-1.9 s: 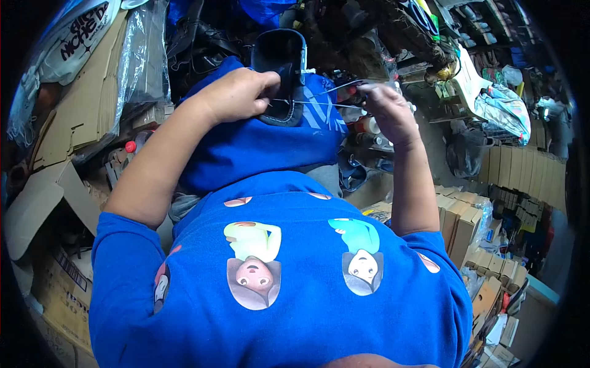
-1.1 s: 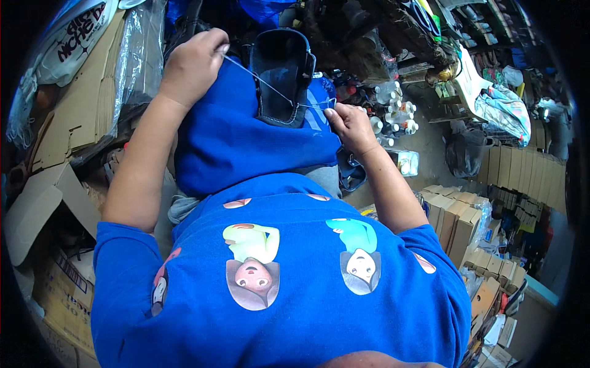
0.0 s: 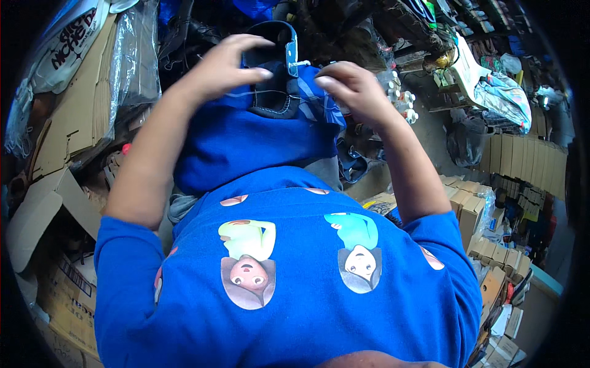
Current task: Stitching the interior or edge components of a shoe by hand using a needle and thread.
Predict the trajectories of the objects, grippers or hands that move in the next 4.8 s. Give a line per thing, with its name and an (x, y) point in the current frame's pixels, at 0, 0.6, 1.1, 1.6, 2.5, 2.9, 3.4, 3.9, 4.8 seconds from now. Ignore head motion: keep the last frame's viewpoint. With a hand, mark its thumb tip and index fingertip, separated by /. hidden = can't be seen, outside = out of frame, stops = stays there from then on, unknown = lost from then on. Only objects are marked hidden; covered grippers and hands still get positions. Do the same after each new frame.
white thread with needle: (277, 92) (294, 96) (291, 94) (295, 93) (289, 91) (276, 87) (286, 91) stops
left hand: (265, 77)/(266, 42) (287, 83)/(292, 62) (285, 82)/(291, 72) (288, 84)/(297, 73) (270, 70)/(285, 55) (250, 91)/(258, 87) (263, 93)/(274, 88) (261, 93)/(274, 89) (270, 91)/(275, 82)
right hand: (319, 82)/(319, 78) (326, 105)/(322, 97) (321, 98)/(308, 90) (316, 96)/(309, 85) (308, 100)/(303, 89) (315, 108)/(301, 96) (315, 93)/(302, 89) (315, 93)/(302, 89) (312, 99)/(301, 86)

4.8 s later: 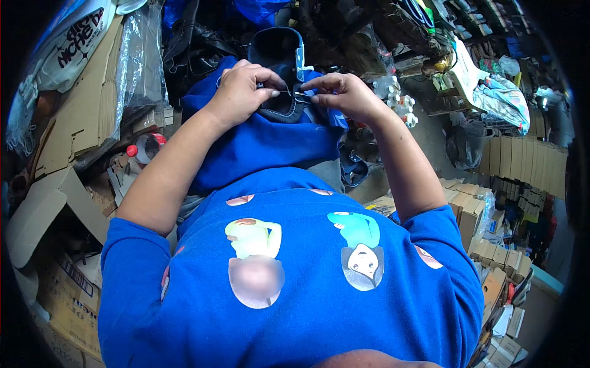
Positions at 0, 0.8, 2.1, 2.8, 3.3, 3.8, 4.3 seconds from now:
white thread with needle: (291, 96) (292, 98) (293, 94) (280, 104) (290, 94) (299, 98) (298, 98)
left hand: (273, 95)/(279, 86) (275, 99)/(274, 92) (277, 98)/(284, 96) (238, 75)/(247, 98) (254, 93)/(258, 68) (287, 93)/(294, 80) (284, 98)/(296, 93)
right hand: (314, 103)/(303, 90) (307, 97)/(314, 94) (311, 96)/(308, 94) (355, 39)/(340, 45) (338, 86)/(332, 77) (316, 98)/(308, 91) (317, 103)/(307, 98)

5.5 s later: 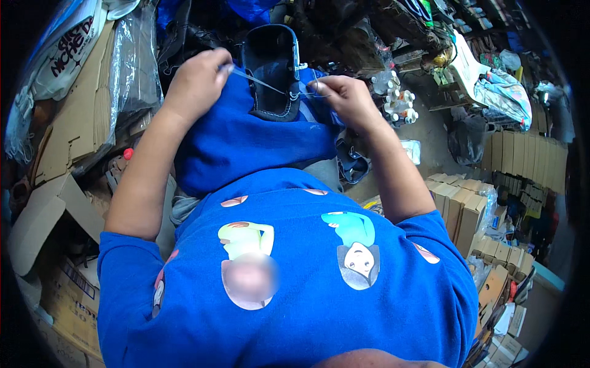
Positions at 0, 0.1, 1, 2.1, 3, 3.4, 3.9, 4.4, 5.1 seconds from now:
white thread with needle: (275, 89) (272, 83) (266, 89) (294, 95) (291, 96) (296, 98) (293, 99) (259, 78) (279, 79)
left hand: (229, 65)/(228, 60) (239, 46)/(249, 51) (166, 94)/(167, 73) (284, 85)/(288, 58) (286, 89)/(294, 74) (289, 91)/(294, 83) (282, 93)/(293, 78) (235, 97)/(255, 89) (258, 100)/(268, 95)
right hand: (314, 87)/(314, 87) (309, 94)/(315, 94) (365, 78)/(352, 71) (309, 95)/(301, 89) (312, 100)/(301, 91) (312, 106)/(304, 97) (304, 102)/(298, 94) (310, 112)/(297, 101) (310, 100)/(296, 93)

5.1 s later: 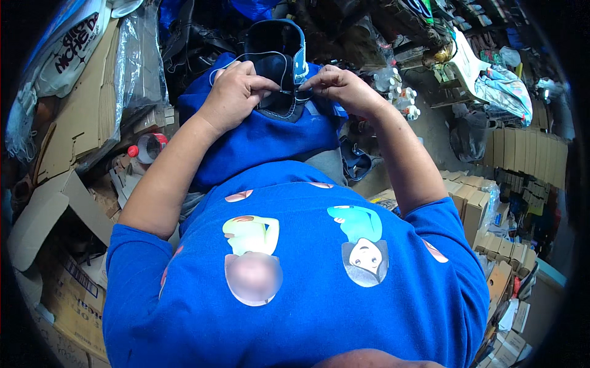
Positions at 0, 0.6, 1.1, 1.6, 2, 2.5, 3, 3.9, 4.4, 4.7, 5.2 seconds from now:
white thread with needle: (284, 74) (287, 71) (284, 73) (285, 75) (287, 71) (284, 76) (265, 49) (285, 89) (294, 80) (286, 88) (265, 80)
left hand: (263, 95)/(273, 90) (270, 105)/(273, 98) (266, 90)/(275, 83) (265, 95)/(273, 85) (278, 92)/(273, 84) (266, 102)/(269, 92) (279, 92)/(279, 80) (268, 93)/(268, 89) (275, 90)/(274, 90) (267, 93)/(268, 91) (216, 68)/(222, 68)
right hand: (315, 95)/(301, 88) (310, 104)/(300, 93) (311, 93)/(303, 86) (312, 99)/(303, 88) (311, 96)/(301, 87) (313, 101)/(303, 89) (307, 87)/(300, 78) (303, 93)/(305, 89) (335, 60)/(336, 51) (310, 87)/(303, 85) (369, 39)/(358, 39)

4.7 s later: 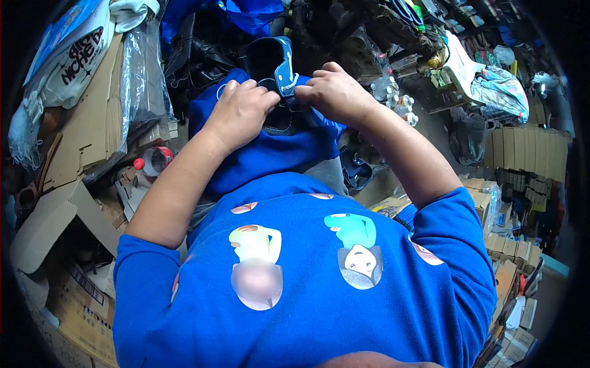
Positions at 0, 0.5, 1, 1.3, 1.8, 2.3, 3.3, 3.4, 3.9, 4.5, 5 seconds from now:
white thread with needle: (286, 103) (266, 96) (272, 102) (261, 120) (263, 115) (273, 119) (280, 108) (282, 105) (257, 97) (280, 97) (285, 104)
left hand: (268, 108)/(269, 106) (220, 86)/(226, 85) (190, 101)/(188, 101) (288, 96)/(286, 66) (286, 101)/(292, 90) (283, 105)/(294, 98) (279, 81)/(280, 65) (266, 93)/(266, 72) (191, 98)/(172, 99) (219, 64)/(218, 56) (284, 94)/(284, 78)
right hand: (309, 101)/(303, 99) (363, 52)/(352, 53) (389, 77)/(385, 74) (316, 90)/(308, 87) (313, 94)/(304, 90) (313, 107)/(305, 102) (299, 102)/(298, 97) (302, 102)/(303, 101) (324, 110)/(342, 115) (366, 101)/(349, 99) (318, 100)/(320, 100)

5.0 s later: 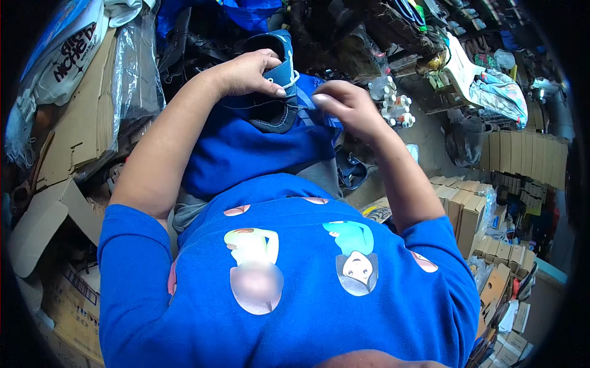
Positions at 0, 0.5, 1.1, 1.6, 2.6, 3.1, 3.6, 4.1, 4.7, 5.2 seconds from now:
white thread with needle: (281, 102) (293, 106) (292, 104) (287, 94) (282, 95) (264, 95) (283, 96) stops
left hand: (280, 92)/(281, 75) (277, 94)/(277, 85) (270, 102)/(280, 87) (291, 83)/(298, 80) (265, 74)/(276, 64) (223, 96)/(233, 92) (254, 99)/(262, 93) (252, 98)/(265, 92) (268, 105)/(271, 101) (257, 104)/(263, 97)
right hand: (315, 99)/(318, 99) (319, 111)/(326, 112) (313, 102)/(304, 95) (319, 101)/(313, 96) (302, 100)/(298, 92) (309, 112)/(297, 100) (317, 100)/(297, 93) (311, 97)/(297, 93) (305, 103)/(295, 97) (306, 105)/(294, 91)

